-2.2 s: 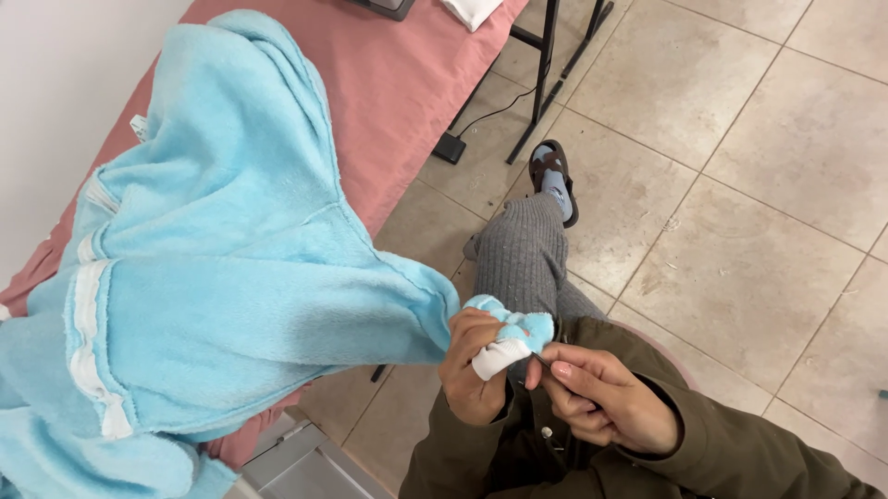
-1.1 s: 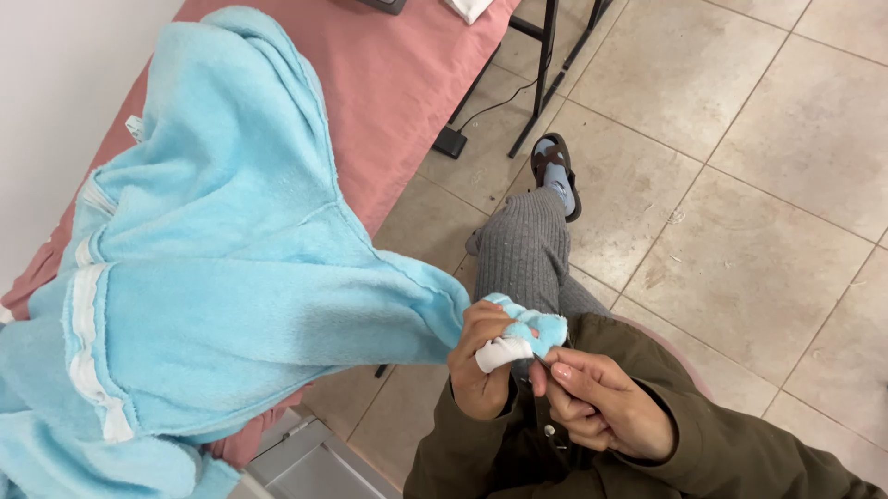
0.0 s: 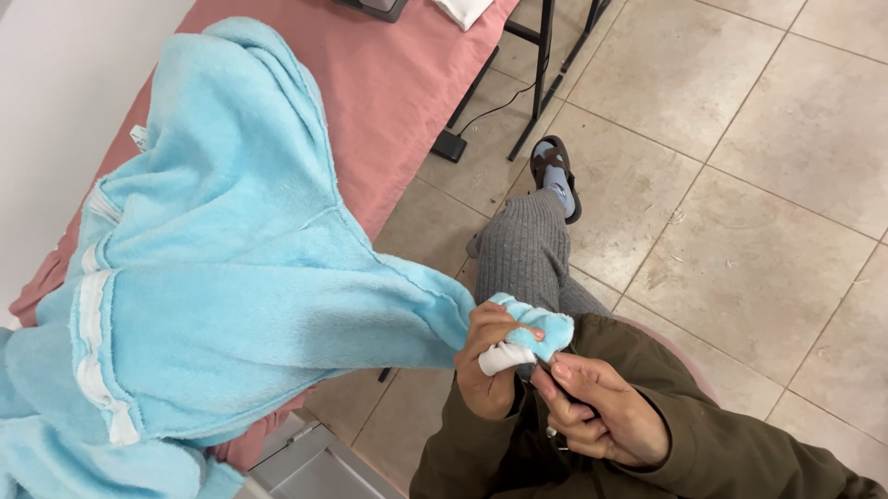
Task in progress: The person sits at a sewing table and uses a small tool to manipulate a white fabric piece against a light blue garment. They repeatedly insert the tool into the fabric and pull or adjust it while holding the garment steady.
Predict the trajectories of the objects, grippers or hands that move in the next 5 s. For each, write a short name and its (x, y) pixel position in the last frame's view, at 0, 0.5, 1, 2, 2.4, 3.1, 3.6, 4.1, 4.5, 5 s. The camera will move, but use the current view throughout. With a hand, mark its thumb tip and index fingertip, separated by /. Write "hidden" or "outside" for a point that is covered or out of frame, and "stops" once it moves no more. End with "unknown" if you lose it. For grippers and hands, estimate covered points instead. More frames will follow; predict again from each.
small dark blue thread snips: (559, 383) (564, 336) (569, 298) (574, 329) (556, 310) (583, 350) (574, 391) stops
left hand: (518, 343)/(529, 343) (534, 350)/(527, 322) (523, 325)/(509, 317) (532, 342)/(542, 342) (533, 352)/(525, 336) (524, 354)/(519, 348) (523, 354)/(519, 348) (528, 358)/(527, 351) (530, 357)/(529, 351) (521, 358)/(522, 354)
right hand: (564, 365)/(551, 396) (539, 352)/(544, 333) (550, 316)/(548, 310) (545, 323)/(548, 319) (534, 320)/(529, 326) (610, 333)/(570, 351) (579, 379)/(541, 394) (577, 376)/(548, 391) (575, 373)/(559, 398) (581, 371)/(560, 402)

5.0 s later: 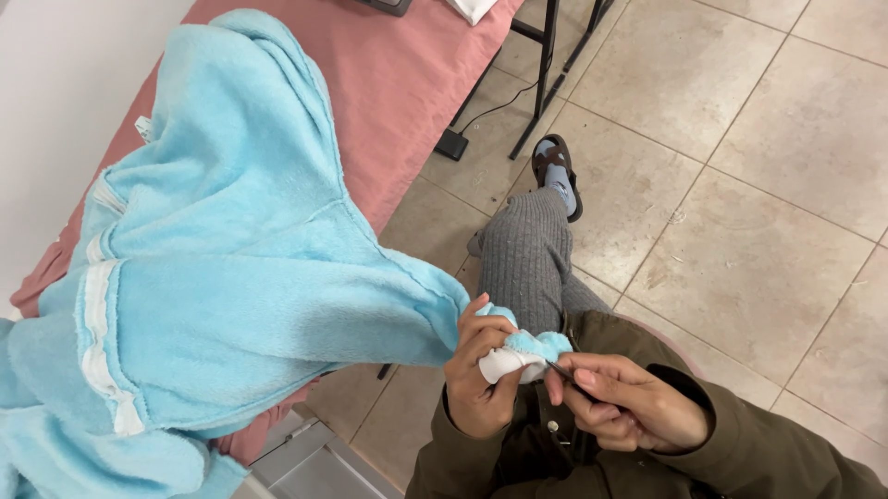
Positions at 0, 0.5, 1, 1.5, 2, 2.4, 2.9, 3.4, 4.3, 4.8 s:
small dark blue thread snips: (577, 385) (575, 372) (573, 372) (574, 375) (574, 377) (574, 345) (584, 337) (562, 326) (585, 395) (577, 386)
left hand: (525, 358)/(526, 354) (528, 362)/(531, 354) (526, 363)/(531, 356) (527, 363)/(531, 357) (527, 363)/(529, 356) (538, 358)/(537, 337) (534, 349)/(530, 331) (547, 369)/(545, 343) (546, 380)/(545, 361) (549, 378)/(549, 369)
right hand: (585, 371)/(564, 402) (573, 373)/(561, 395) (571, 368)/(567, 392) (577, 363)/(577, 394) (578, 366)/(573, 394) (544, 357)/(547, 339) (557, 334)/(560, 347) (549, 337)/(529, 327) (576, 409)/(565, 408) (575, 397)/(575, 415)

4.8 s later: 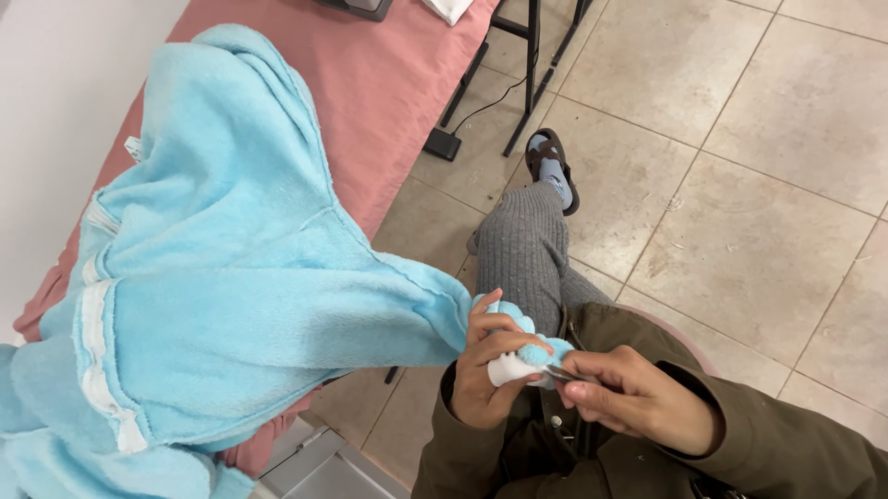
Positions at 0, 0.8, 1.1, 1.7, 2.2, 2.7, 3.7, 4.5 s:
small dark blue thread snips: (572, 378) (572, 370) (572, 370) (577, 326) (583, 317) (574, 291) (577, 285) (529, 315)
left hand: (543, 372)/(543, 363) (547, 367)/(544, 351) (549, 367)/(545, 351) (525, 344)/(507, 312) (535, 334)/(519, 320) (542, 335)/(525, 312) (516, 319)/(526, 309) (485, 292)/(501, 279)
right hand: (570, 390)/(571, 407) (571, 380)/(575, 404) (574, 373)/(575, 400) (543, 340)/(546, 342) (561, 316)/(559, 316) (544, 295)/(546, 290) (542, 288)/(545, 287) (522, 313)/(518, 296)

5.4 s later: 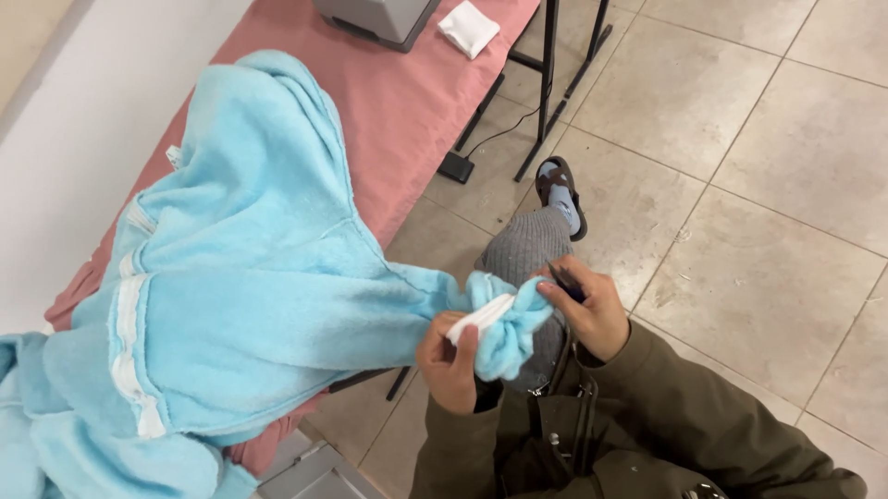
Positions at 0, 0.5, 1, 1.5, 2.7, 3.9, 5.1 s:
small dark blue thread snips: (565, 281) (532, 259) (571, 301) (556, 312) (563, 322) (526, 311) (581, 375)
left hand: (472, 321)/(476, 330) (520, 353)/(545, 326) (529, 334)/(519, 303) (527, 327)/(516, 293) (546, 353)/(547, 352) (539, 360)/(530, 350) (530, 357)/(527, 346)
right hand: (542, 287)/(542, 279) (521, 269)/(512, 261) (534, 318)/(545, 292) (533, 308)/(541, 298) (534, 328)/(536, 319) (523, 323)/(504, 294) (563, 390)/(551, 379)

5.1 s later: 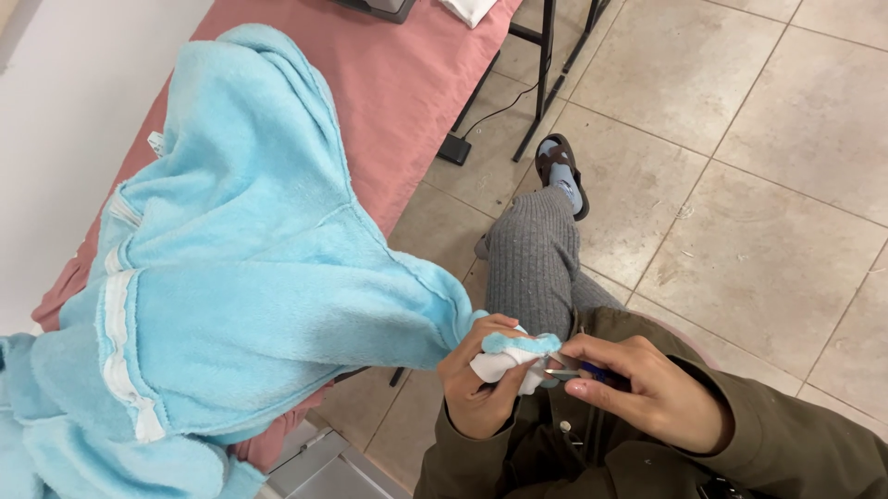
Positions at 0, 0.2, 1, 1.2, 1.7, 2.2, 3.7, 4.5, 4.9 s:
small dark blue thread snips: (587, 370) (585, 368) (585, 361) (586, 365) (586, 363) (587, 364) (589, 372) (599, 375) (586, 346)
left hand: (534, 353)/(531, 341) (533, 351)/(530, 342) (535, 355)/(534, 346) (532, 353)/(534, 342) (532, 356)/(534, 345) (531, 355)/(535, 346) (540, 372)/(545, 365) (547, 371)/(548, 366) (557, 369)/(542, 326)
right hand: (569, 386)/(556, 374) (569, 384)/(556, 372) (570, 374)/(562, 371) (571, 379)/(563, 370) (570, 375)/(561, 368) (572, 377)/(564, 369) (578, 382)/(570, 389) (587, 388)/(590, 391) (558, 359)/(558, 352)

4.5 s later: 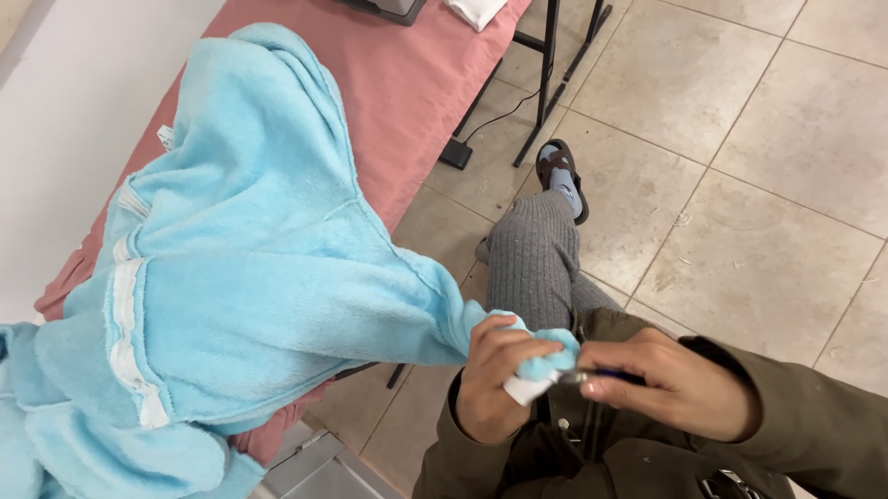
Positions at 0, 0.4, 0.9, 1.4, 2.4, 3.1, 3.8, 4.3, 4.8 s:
small dark blue thread snips: (601, 374) (588, 346) (606, 334) (591, 301) (571, 335) (544, 311) (588, 278) (584, 373) (584, 369)
left hand: (550, 370)/(551, 365) (560, 367)/(545, 324) (529, 350)/(517, 331) (550, 342)/(535, 332) (536, 338)/(541, 342) (556, 364)/(547, 344) (536, 350)/(532, 342) stops
right hand: (589, 387)/(592, 391) (560, 359)/(560, 352) (575, 341)/(574, 329) (558, 303)/(562, 297) (542, 342)/(551, 330) (528, 335)/(516, 337) (594, 293)/(559, 283) (564, 391)/(555, 370) (567, 385)/(559, 371)

